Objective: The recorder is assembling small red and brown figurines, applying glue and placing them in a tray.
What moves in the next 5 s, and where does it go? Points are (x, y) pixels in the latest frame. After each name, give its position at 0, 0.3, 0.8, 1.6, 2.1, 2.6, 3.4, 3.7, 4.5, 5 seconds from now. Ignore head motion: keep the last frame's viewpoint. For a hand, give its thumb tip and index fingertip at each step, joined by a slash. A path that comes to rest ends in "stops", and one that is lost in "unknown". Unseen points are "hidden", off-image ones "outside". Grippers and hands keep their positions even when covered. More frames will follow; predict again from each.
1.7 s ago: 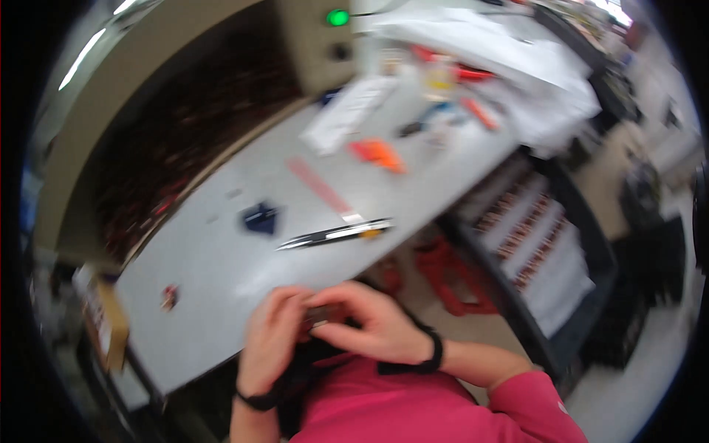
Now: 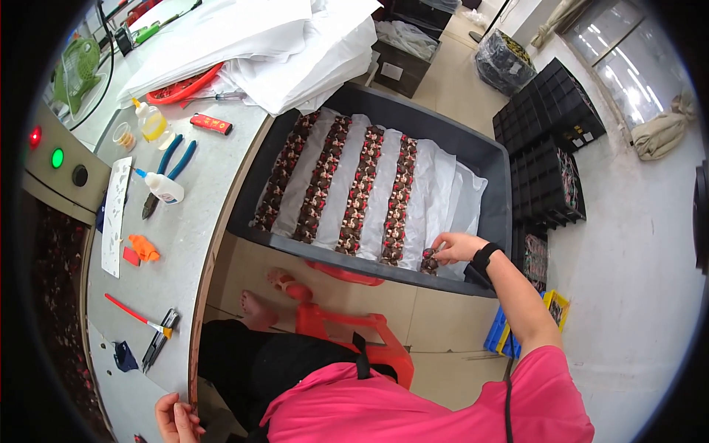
wire-frame eyeglasses: hidden hidden hidden hidden hidden outside (294, 368) (294, 138) (266, 68) (266, 68)
right hand: (436, 256)/(435, 251) (435, 255)/(434, 250) (432, 249)/(432, 246) (370, 268)/(361, 257) (303, 389)/(288, 376) (260, 376)/(230, 367) (341, 330)/(312, 331) (333, 123)/(315, 107) (307, 103)/(311, 87) (313, 309)/(313, 304)

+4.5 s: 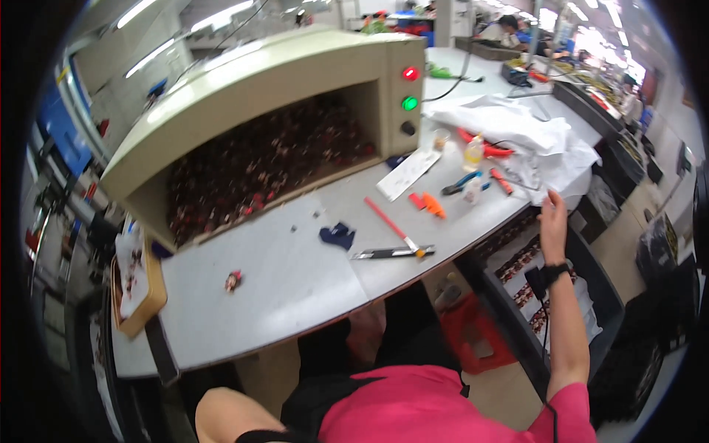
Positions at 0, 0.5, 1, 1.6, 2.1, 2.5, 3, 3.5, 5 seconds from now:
white thermos bottle: (448, 296) (448, 296) hidden hidden hidden hidden hidden (442, 314) (388, 324)
grey thermos lid: (452, 292) hidden hidden hidden hidden hidden hidden (488, 301) (477, 335)
right hand: (545, 206)/(548, 198) (444, 340)/(444, 339) (424, 323)/(422, 322) (415, 303)/(418, 301) (402, 300)/(405, 297) (391, 298)/(395, 294) (422, 312)/(427, 305) (455, 319)/(477, 282) (416, 355)/(466, 277)

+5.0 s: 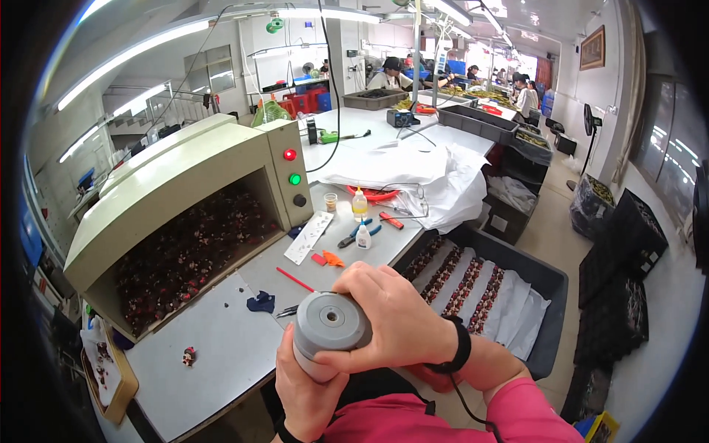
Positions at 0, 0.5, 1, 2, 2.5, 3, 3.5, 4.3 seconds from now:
white thermos bottle: (319, 357) (345, 367) (321, 390) (216, 361) (169, 360) (155, 362) (160, 360) (133, 358)
grey thermos lid: (332, 321) (400, 291) (391, 288) (380, 291) (381, 287) (382, 289) (380, 287) (383, 284)
left hand: (345, 369)/(288, 329) (375, 409)/(349, 346) (337, 383)/(294, 338) (275, 374)/(194, 370) (245, 374)/(138, 374) (233, 376)/(121, 385) (237, 374)/(125, 377) (209, 368)/(85, 372)
right hand: (324, 359)/(340, 295) (434, 323)/(369, 239) (419, 265)/(366, 266) (399, 274)/(353, 280) (394, 276)/(356, 277) (393, 278)/(358, 279) (394, 278)/(358, 277) (387, 274)/(354, 277)

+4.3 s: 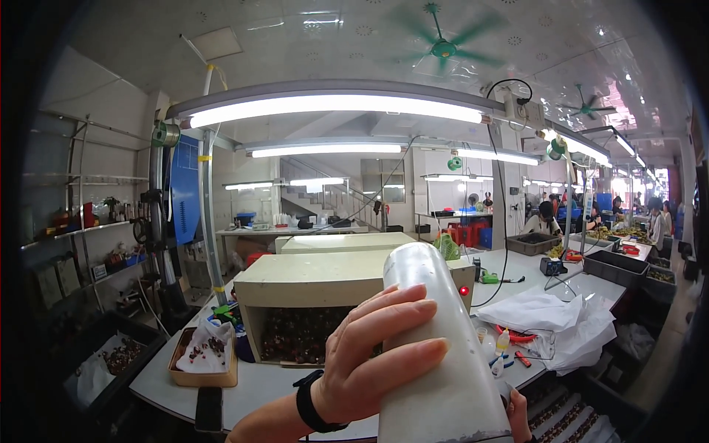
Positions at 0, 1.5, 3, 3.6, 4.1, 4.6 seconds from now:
white thermos bottle: (435, 352) (442, 346) outside outside (477, 433) outside
grey thermos lid: (504, 395) hidden (493, 435) (474, 424) (511, 412) outside
left hand: (448, 371)/(443, 343) (459, 371)/(453, 342) outside outside/(450, 439) outside/(469, 415) (386, 439)/(406, 421)
right hand: (509, 389)/(486, 386) (509, 389)/(485, 384) outside/(488, 405) outside/(465, 407) (498, 432)/(504, 400) outside

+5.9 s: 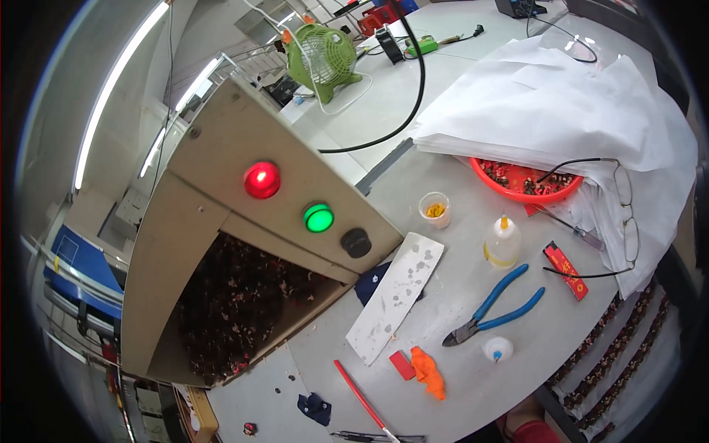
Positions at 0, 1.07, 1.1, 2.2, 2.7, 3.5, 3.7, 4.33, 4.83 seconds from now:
wire-frame eyeglasses: (628, 214) (628, 214) (628, 214) hidden (627, 219) (658, 365) outside hidden hidden
right hand: (444, 333)/(447, 326) (480, 398)/(477, 389) (477, 400)/(474, 392) (490, 440)/(490, 429) (632, 274)/(637, 255) unknown

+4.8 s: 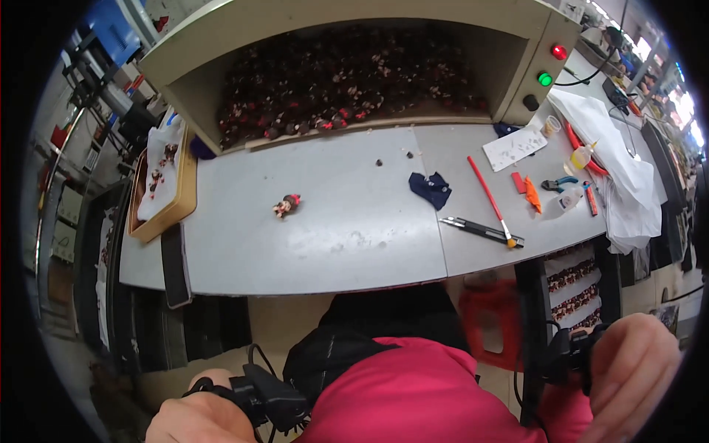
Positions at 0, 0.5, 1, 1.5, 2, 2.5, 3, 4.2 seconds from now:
red and brown figurine: hidden hidden hidden (354, 74) (414, 254) (421, 255) (421, 259) (426, 262)
black and silver utility knife: (482, 230) (482, 230) (480, 201) stops

